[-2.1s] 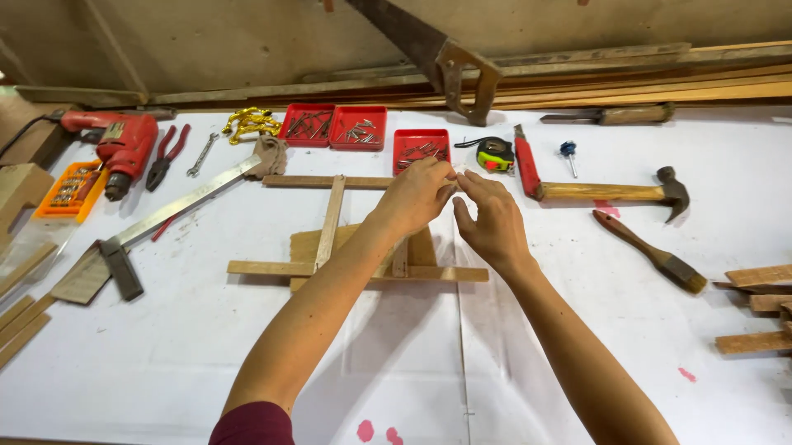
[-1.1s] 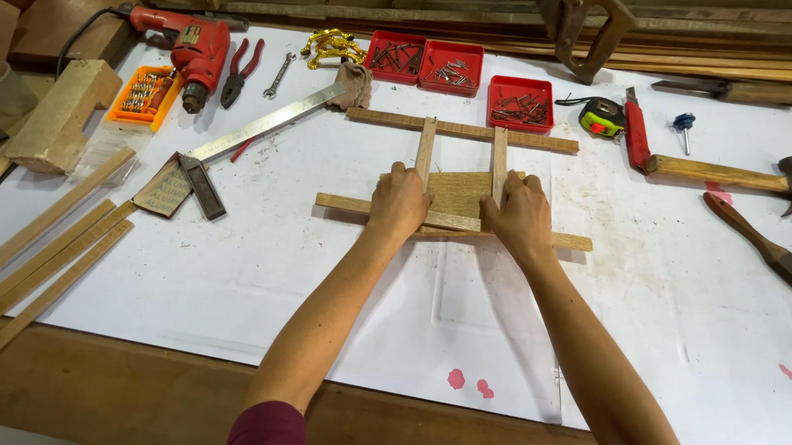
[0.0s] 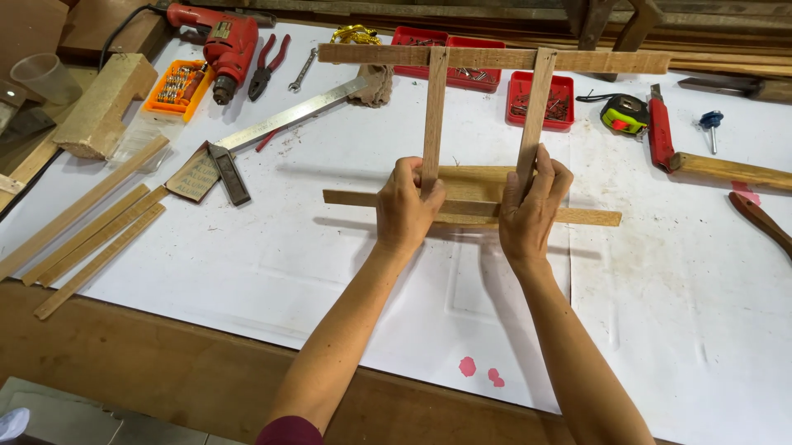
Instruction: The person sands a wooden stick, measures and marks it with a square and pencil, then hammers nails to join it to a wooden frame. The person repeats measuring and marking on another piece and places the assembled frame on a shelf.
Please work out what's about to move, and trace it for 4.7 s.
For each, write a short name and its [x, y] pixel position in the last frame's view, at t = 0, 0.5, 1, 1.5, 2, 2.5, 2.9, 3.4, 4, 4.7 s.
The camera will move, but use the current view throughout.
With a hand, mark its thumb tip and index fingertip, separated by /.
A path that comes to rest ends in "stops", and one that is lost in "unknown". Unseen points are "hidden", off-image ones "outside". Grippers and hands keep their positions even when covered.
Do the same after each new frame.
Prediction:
ladder-shaped wooden frame: [480, 133] [472, 121] [444, 117] [293, 141] [86, 196] outside outside outside outside outside
left hand: [439, 180]/[419, 164] [424, 180]/[401, 162] [398, 183]/[372, 165] [268, 214]/[232, 191] [92, 274]/[32, 266] outside outside outside outside outside
right hand: [514, 173]/[543, 146] [509, 167]/[541, 135] [484, 163]/[514, 130] [350, 174]/[364, 136] [169, 210]/[156, 162] outside outside outside outside [12, 188]/outside

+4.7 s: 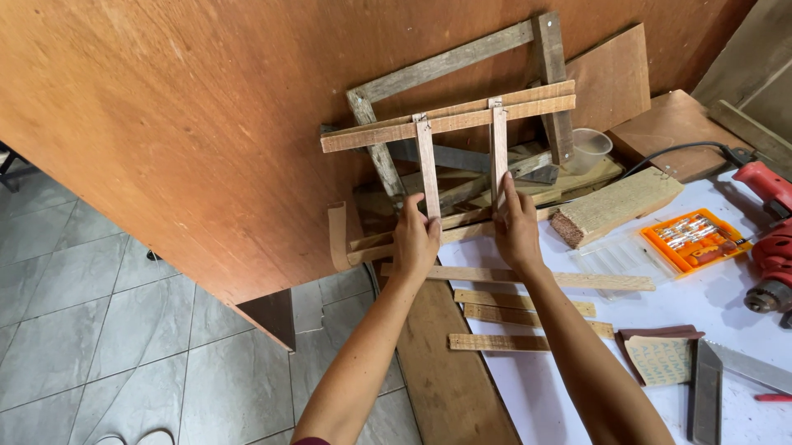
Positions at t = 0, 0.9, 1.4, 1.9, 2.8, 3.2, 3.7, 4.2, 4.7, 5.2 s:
ladder-shaped wooden frame: [458, 180] [428, 177] stops
long wooden stick: [517, 277] [517, 277] [517, 277] [487, 290] [506, 283] [588, 318] outside outside outside outside
left hand: [438, 219]/[421, 197] [502, 325]/[495, 299] [553, 410]/[554, 392] [489, 311]/[494, 289] [477, 287]/[498, 274] [552, 319]/[579, 305] outside outside outside outside
right hand: [502, 219]/[509, 173] [527, 332]/[539, 289] [571, 413]/[572, 376] [519, 317]/[514, 289] [519, 291]/[513, 272] [606, 344]/[590, 308] outside outside outside outside

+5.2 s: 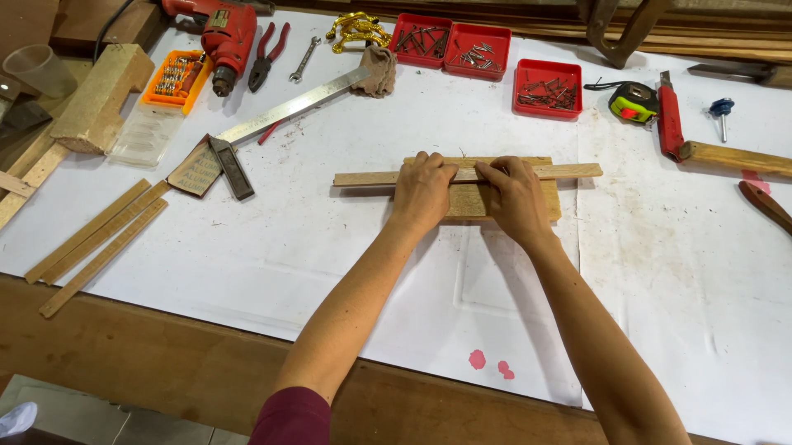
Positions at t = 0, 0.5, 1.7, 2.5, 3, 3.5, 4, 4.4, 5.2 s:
long wooden stick: [467, 176] [465, 176] [445, 171] stops
metal try square: [280, 112] [280, 112] [280, 112] [280, 112] [280, 112] [280, 112] [280, 112] [273, 112] [288, 88]
left hand: [441, 182]/[453, 171] [443, 183]/[451, 169] [563, 232]/[575, 211] [471, 226]/[479, 203] [425, 204]/[428, 186] [337, 166]/[338, 149] [259, 126]/[256, 105] [251, 127]/[258, 103] [262, 111]/[272, 78]
right hand: [483, 182]/[478, 165] [483, 186]/[479, 165] [572, 240]/[585, 208] [481, 236]/[486, 204] [437, 210]/[436, 181] [348, 174]/[336, 145] [275, 123]/[256, 96] [274, 114]/[261, 95] [294, 89]/[270, 69]

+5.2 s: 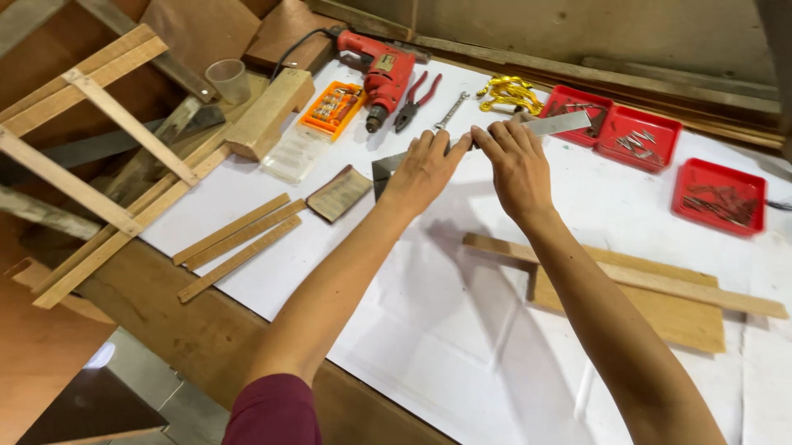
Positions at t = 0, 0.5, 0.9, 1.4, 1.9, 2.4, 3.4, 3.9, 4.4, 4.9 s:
metal try square: [470, 141] [633, 215] [711, 267] [666, 267] [641, 257] [633, 256] [634, 266] [628, 266] stops
left hand: [442, 160]/[466, 133] [571, 228]/[641, 201] [651, 271]/[731, 258] [624, 271]/[678, 260] [615, 264]/[664, 248] [614, 264]/[658, 246] [619, 272]/[670, 254] [655, 280]/[681, 263] stops
right hand: [493, 150]/[476, 127] [670, 235]/[664, 206] [766, 298]/[763, 265] [706, 296]/[714, 266] [705, 285]/[715, 251] [706, 282]/[710, 255] [788, 307]/outside outside outside outside

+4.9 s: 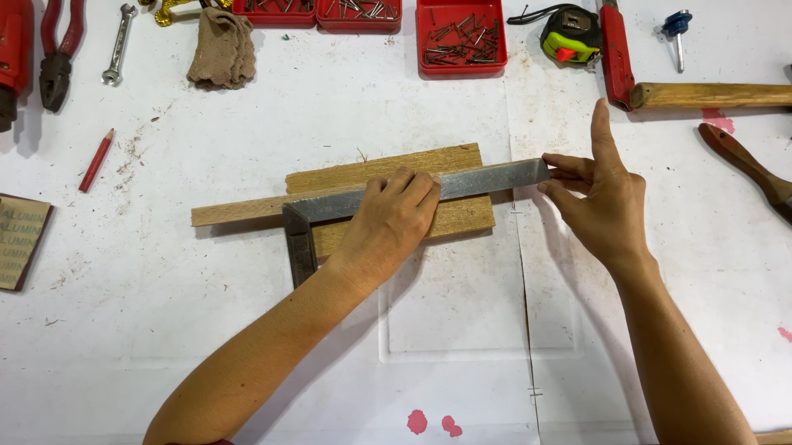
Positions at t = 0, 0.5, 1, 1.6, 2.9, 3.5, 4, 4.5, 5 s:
metal try square: [403, 190] [403, 194] [403, 194] [412, 204] [393, 202] stops
red pencil: [97, 161] [97, 161] [97, 161] [97, 161] hidden [159, 146] [344, 157] [396, 171] [397, 162]
left hand: [417, 209]/[431, 184] [419, 209]/[429, 190] [422, 215]/[431, 190] [402, 244]/[408, 220] [84, 182]/[71, 173] [124, 169]/[116, 164] [328, 177]/[334, 159] [414, 178]/[404, 177] [402, 163]/[409, 166]
right hand: [545, 183]/[605, 98] [530, 192]/[532, 152] [454, 221]/[453, 193] [425, 256]/[423, 228] [80, 191]/[54, 175] [142, 196]/[102, 155] [339, 212]/[336, 173] [422, 230]/[431, 184] [407, 233]/[420, 189]

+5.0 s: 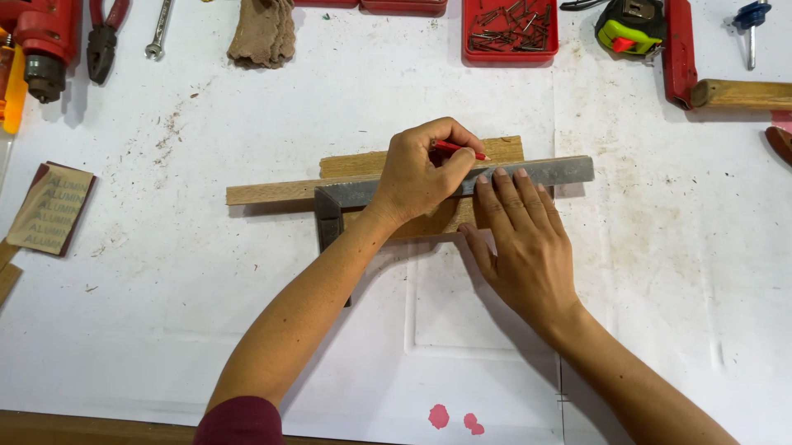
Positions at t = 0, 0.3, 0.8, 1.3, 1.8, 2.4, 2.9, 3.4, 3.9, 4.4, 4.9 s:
right hand: [467, 225]/[485, 181] [464, 222]/[483, 179] [452, 244]/[470, 182] [448, 252]/[468, 186] [451, 249]/[469, 187] [450, 251]/[468, 190] [442, 244]/[469, 191] [437, 244]/[472, 190] [436, 237]/[475, 182] stops

